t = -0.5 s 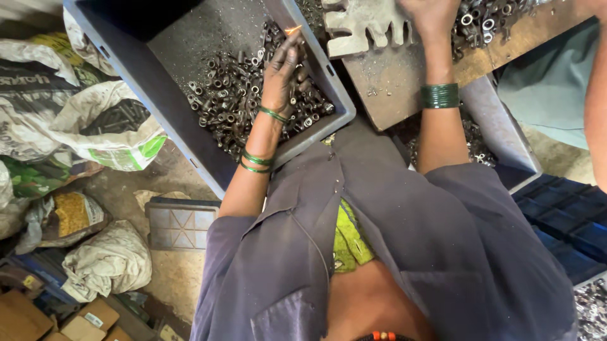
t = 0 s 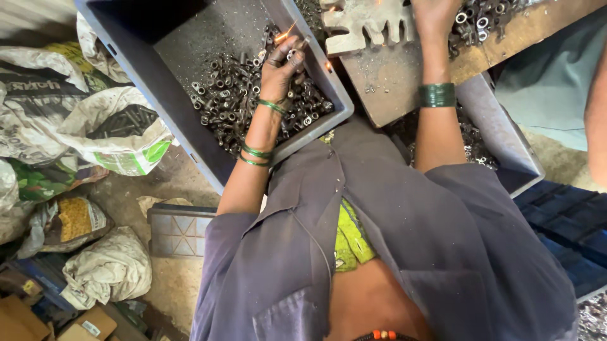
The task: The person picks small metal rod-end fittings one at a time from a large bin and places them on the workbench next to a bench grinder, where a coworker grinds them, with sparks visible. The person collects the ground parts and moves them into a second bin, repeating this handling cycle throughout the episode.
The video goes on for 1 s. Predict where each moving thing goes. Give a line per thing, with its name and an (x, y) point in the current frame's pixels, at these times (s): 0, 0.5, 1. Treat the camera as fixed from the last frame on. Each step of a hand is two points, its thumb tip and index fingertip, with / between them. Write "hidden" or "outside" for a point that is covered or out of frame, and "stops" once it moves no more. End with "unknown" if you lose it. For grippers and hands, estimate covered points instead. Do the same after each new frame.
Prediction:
handful of metal rod-end fittings: (289, 51) (292, 56) (343, 85)
left hand: (306, 43)/(301, 25) (308, 51)/(304, 32) (354, 99)/(349, 58)

